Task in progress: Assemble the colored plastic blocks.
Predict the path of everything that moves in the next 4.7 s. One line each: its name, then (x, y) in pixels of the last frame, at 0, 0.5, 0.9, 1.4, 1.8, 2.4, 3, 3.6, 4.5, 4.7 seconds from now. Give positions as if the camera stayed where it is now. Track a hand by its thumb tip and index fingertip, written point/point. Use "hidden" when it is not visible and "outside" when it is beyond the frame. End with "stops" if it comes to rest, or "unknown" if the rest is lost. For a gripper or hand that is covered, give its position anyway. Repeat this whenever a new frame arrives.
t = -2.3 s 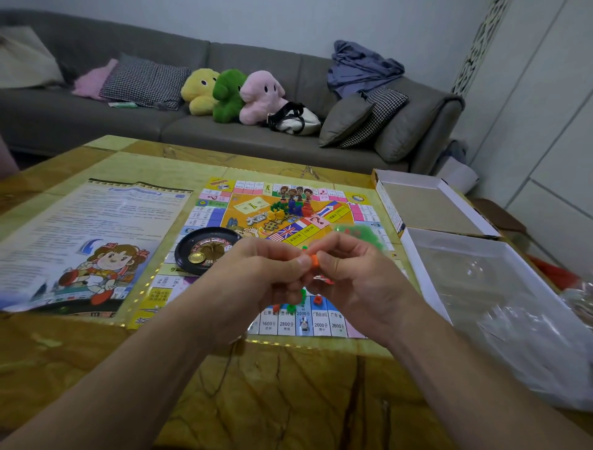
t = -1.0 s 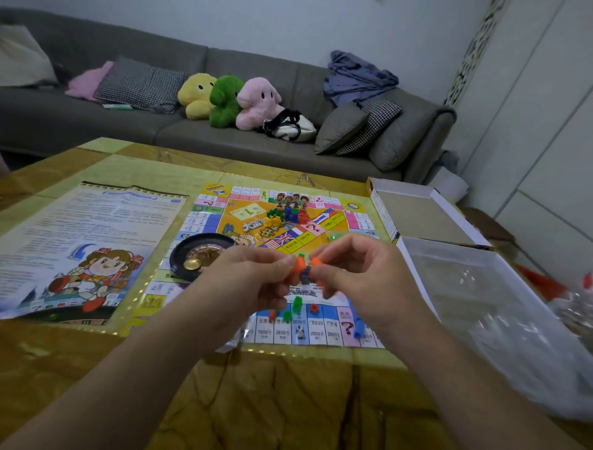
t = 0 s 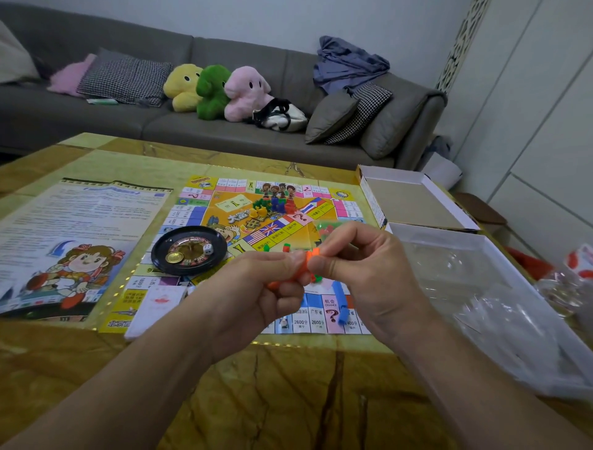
orange plastic block stack: (309, 260) (321, 266) (328, 269) (346, 286) (341, 278) (334, 278) (342, 274) (333, 273) (314, 279) (320, 279)
left hand: (309, 262)/(319, 276) (316, 266)/(320, 284) (319, 269)/(321, 287) (344, 277)/(333, 259) (326, 284)/(341, 275) (330, 278)/(336, 286) (341, 289)/(347, 301) (331, 285)/(338, 298) (311, 276)/(335, 253) (313, 278)/(334, 253)
right hand: (308, 269)/(324, 259) (317, 277)/(332, 265) (324, 281)/(336, 272) (337, 294)/(342, 281) (349, 293)/(353, 286) (362, 273)/(354, 260) (347, 275)/(345, 259) (338, 275)/(329, 252) (329, 271)/(329, 275) (326, 273)/(327, 277)

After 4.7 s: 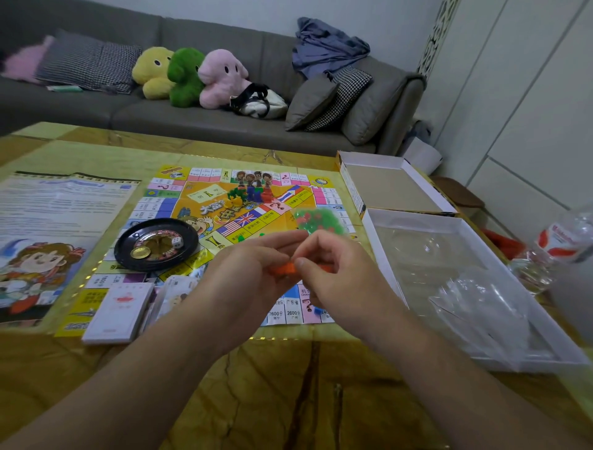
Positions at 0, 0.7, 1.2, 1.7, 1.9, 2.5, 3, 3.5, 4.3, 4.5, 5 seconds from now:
orange plastic block stack: (291, 268) (300, 272) (316, 259) (342, 260) (338, 267) (333, 273) stops
blue plastic block stack: (318, 309) (318, 309) (318, 309) (318, 309) (318, 309) (321, 283) (316, 286) (319, 290) (319, 287) (320, 286) (316, 282)
left hand: (283, 268)/(306, 241) (284, 225)/(311, 239) (288, 253)/(295, 260) (303, 264)/(310, 269) (294, 268)/(306, 267) (305, 289)/(329, 281) (307, 289)/(325, 284) (299, 288)/(328, 288) (304, 295)/(325, 275) (305, 295)/(325, 275) (271, 261)/(299, 246)
right hand: (297, 262)/(296, 266) (275, 273)/(279, 264) (301, 253)/(302, 251) (338, 258)/(331, 251) (338, 266)/(339, 265) (319, 297)/(327, 293) (320, 296)/(324, 290) (329, 296)/(322, 293) (318, 294)/(328, 285) (323, 292)/(329, 284) (325, 274)/(335, 283)

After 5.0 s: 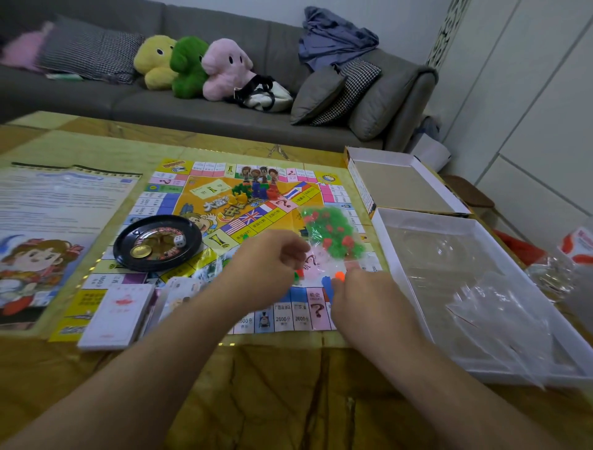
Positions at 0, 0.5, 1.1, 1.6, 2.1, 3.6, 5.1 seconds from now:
orange plastic block stack: (340, 276) (352, 293) hidden hidden hidden hidden hidden
blue plastic block stack: (328, 289) hidden hidden hidden (337, 315) stops
green plastic block stack: hidden hidden (258, 284) (281, 266) (283, 265) (291, 297) hidden
small green plastic block: hidden (262, 288) (275, 274) (285, 266) (286, 264) (293, 297) (303, 298)
left hand: (279, 263)/(309, 247) (233, 273)/(250, 264) (264, 286)/(265, 277) (272, 267)/(282, 260) (275, 272)/(283, 269) (283, 302)/(281, 298) (256, 270)/(264, 260)
right hand: (336, 278)/(346, 288) (257, 296)/(248, 269) (270, 279)/(265, 270) (289, 275)/(285, 260) (288, 274)/(290, 259) (293, 308)/(294, 290) (316, 283)/(307, 273)

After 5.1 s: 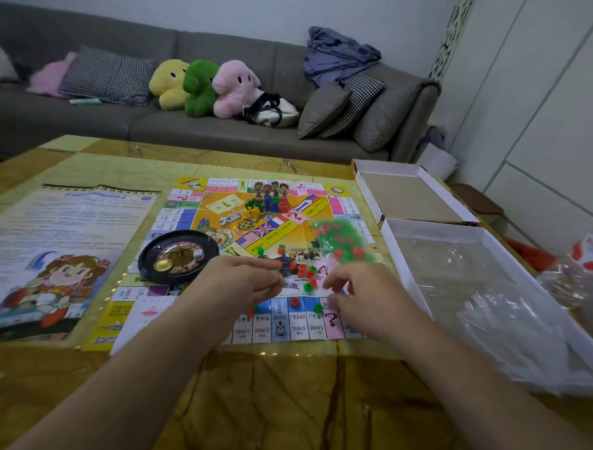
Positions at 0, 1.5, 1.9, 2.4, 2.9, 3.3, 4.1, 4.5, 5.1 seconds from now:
green plastic block stack: hidden (299, 284) (280, 282) (261, 280) (244, 277) (250, 279) (288, 264) (287, 263) (245, 255)
small green plastic block: (318, 308) (301, 284) (306, 287) (305, 283) (303, 278) (305, 281) (294, 263) hidden hidden
left hand: (273, 281)/(280, 271) (291, 293)/(295, 288) (270, 267)/(276, 264) (254, 245)/(254, 263) (245, 279)/(255, 272) (255, 284)/(262, 275) (292, 278)/(290, 253) (287, 278)/(298, 247) (252, 251)/(257, 253)
right hand: (329, 293)/(321, 284) (307, 287)/(294, 279) (331, 262)/(309, 248) (309, 287)/(298, 282) (301, 283)/(299, 275) (302, 285)/(298, 276) (299, 270)/(296, 259) (293, 275)/(297, 265) (327, 272)/(311, 258)

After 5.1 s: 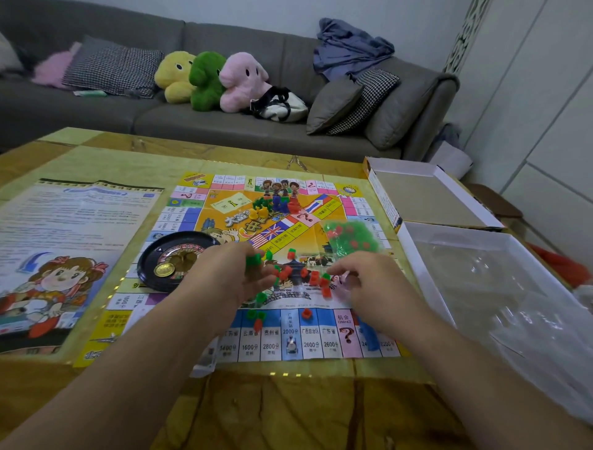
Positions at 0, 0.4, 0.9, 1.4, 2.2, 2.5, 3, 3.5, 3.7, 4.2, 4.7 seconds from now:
green plastic block stack: (253, 262) (262, 264) (275, 266) (288, 269) (284, 284) hidden hidden hidden hidden (324, 269) (331, 262)
small green plastic block: hidden hidden hidden (325, 265) (315, 294) (325, 280) (339, 263) (329, 272) (330, 272) (326, 267) (332, 257)
left hand: (261, 258)/(267, 260) (284, 238)/(282, 246) (319, 244)/(314, 250) (318, 265)/(321, 272) (312, 285)/(312, 303) (319, 271)/(321, 288) (322, 263)/(326, 279) (328, 282)/(335, 303) (331, 284)/(336, 303) (323, 277)/(332, 292) (328, 269)/(340, 289)
right hand: (342, 282)/(324, 266) (329, 275)/(326, 273) (337, 262)/(334, 258) (326, 274)/(332, 267) (328, 291)/(321, 295) (332, 286)/(332, 282) (335, 272)/(345, 265) (334, 281)/(335, 269) (334, 280)/(336, 260) (333, 276)/(335, 266) (337, 267)/(339, 258)

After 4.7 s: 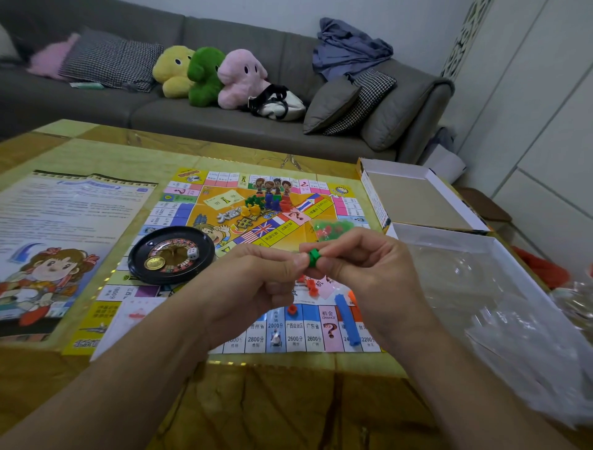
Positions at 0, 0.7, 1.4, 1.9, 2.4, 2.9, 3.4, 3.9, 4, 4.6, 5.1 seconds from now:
green plastic block stack: (312, 259) (291, 269) (301, 254) (301, 263) (250, 243) (214, 269) (248, 283) (250, 290) (250, 291) (253, 301) (256, 291)
small green plastic block: hidden hidden hidden hidden (246, 311) (262, 284) (281, 253) (298, 273) (299, 269) (300, 267) (299, 257)
left hand: (309, 266)/(319, 285) (305, 261)/(320, 271) (303, 265)/(307, 243) (306, 275)/(311, 253) (255, 245)/(256, 236) (227, 255)/(237, 251) (273, 258)/(281, 274) (292, 269)/(296, 287) (292, 268)/(295, 282) (301, 276)/(302, 289) (304, 261)/(306, 277)
right hand: (319, 265)/(321, 256) (321, 255)/(327, 247) (320, 260)/(322, 249) (318, 269)/(319, 259) (299, 265)/(286, 253) (247, 310)/(228, 296) (286, 262)/(283, 252) (301, 278)/(293, 264) (306, 272)/(301, 261) (303, 275)/(304, 263) (294, 265)/(307, 251)

